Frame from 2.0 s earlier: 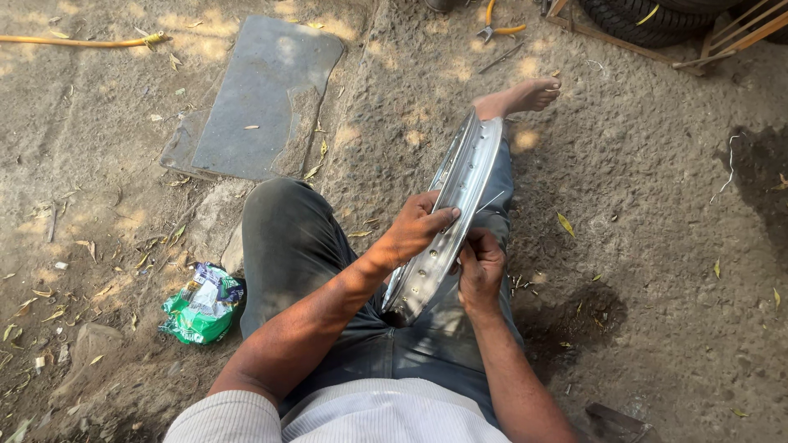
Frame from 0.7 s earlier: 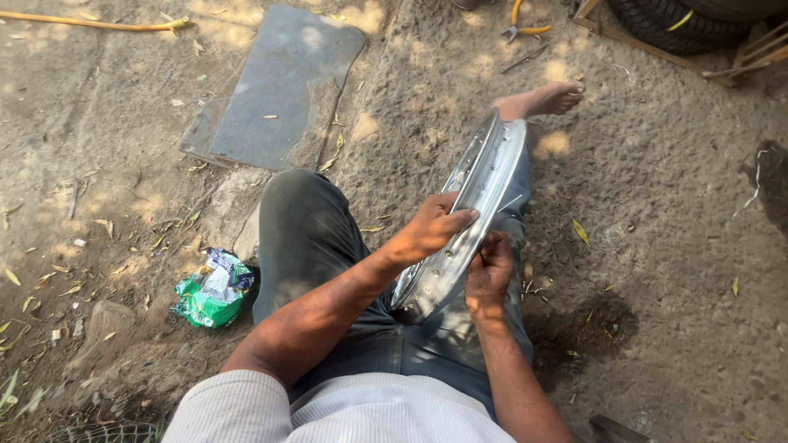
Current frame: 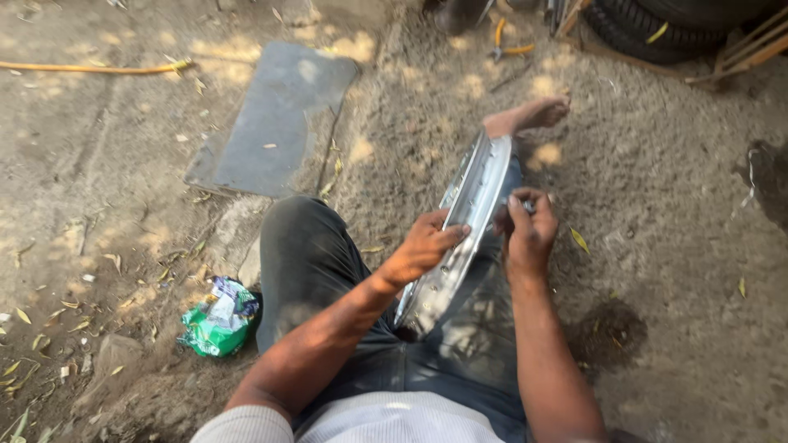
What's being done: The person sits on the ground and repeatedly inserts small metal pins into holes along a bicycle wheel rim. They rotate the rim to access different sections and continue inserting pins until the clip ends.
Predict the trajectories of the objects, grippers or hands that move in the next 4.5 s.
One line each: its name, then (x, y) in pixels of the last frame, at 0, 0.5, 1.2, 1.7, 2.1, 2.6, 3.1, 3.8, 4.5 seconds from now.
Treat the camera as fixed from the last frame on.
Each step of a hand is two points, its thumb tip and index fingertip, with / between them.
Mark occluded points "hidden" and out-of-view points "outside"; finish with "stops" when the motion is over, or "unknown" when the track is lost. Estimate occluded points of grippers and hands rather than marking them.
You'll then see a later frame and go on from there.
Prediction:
thin metal spoke tool: (526, 206) (491, 248) (461, 283) (492, 276) (483, 276) (485, 269) (483, 270) (497, 268) (493, 267)
left hand: (466, 230)/(472, 230) (464, 229)/(466, 234) (461, 195)/(465, 184) (476, 202)/(480, 192) stops
right hand: (514, 198)/(517, 195) (492, 269)/(487, 255) (444, 273)/(436, 278) (490, 265)/(468, 259) (496, 253)/(477, 270) (493, 249)/(478, 270) (492, 249)/(477, 267) stops

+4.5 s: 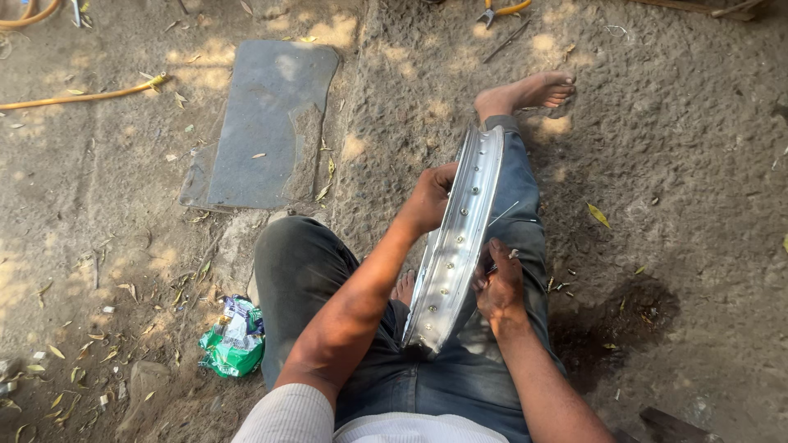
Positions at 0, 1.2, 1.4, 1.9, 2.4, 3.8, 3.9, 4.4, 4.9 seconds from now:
thin metal spoke tool: (502, 262) (505, 252) (511, 253) (510, 250) (518, 175) (497, 187) stops
right hand: (497, 242)/(485, 259) (491, 240)/(486, 257) (493, 242)/(485, 256) (490, 238)/(486, 252) (489, 180)/(507, 164) (480, 192)/(481, 174) (480, 194)/(495, 185) stops

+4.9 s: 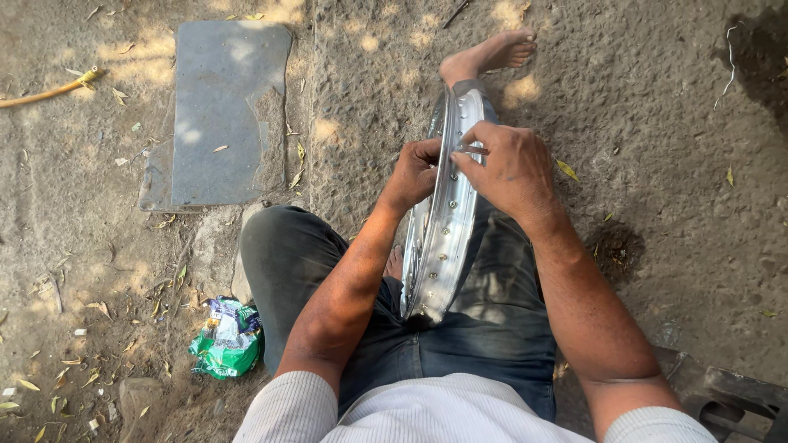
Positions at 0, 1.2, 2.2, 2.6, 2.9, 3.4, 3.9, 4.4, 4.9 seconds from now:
silver spoked wheel rim: (443, 206) (443, 204) (443, 203) (441, 203) (446, 199) (439, 208) (416, 204) (437, 203) (424, 185)
left hand: (460, 164)/(465, 157) (429, 132)/(429, 143) (443, 157)/(438, 174) (442, 161)/(447, 171) (439, 165)/(457, 166) (444, 183)/(452, 176) (433, 175)/(451, 165) (457, 168)/(469, 170) (422, 170)/(433, 163)
right hand: (458, 162)/(470, 146) (527, 266)/(524, 272) (517, 262)/(516, 269) (510, 261)/(510, 267) (509, 259)/(512, 263) (552, 203)/(552, 208) (474, 187)/(471, 185) (471, 195)/(470, 183) (485, 168)/(482, 149)

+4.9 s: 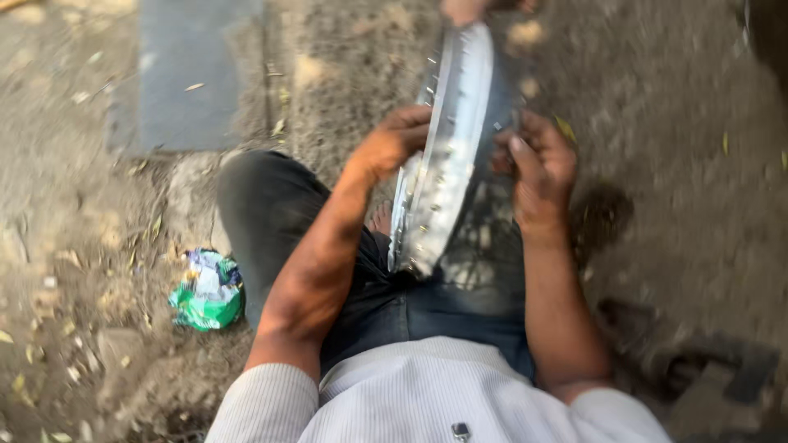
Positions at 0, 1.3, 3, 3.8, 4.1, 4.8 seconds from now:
silver spoked wheel rim: (443, 148) (489, 162) (455, 112) (459, 145) (450, 162) (455, 121)
thin metal spoke tool: (505, 124) hidden (523, 150) (497, 156) (504, 155) (511, 167)
left hand: (445, 129)/(459, 124) (504, 127)/(497, 151) outside/(457, 6) (476, 125)/(464, 128) (465, 141)/(458, 143) (456, 98)/(449, 111)
right hand: (517, 143)/(519, 120) (513, 155)/(512, 150) (523, 170)/(519, 164) (499, 173)/(496, 168) (505, 169)/(501, 164) (510, 181)/(504, 177)

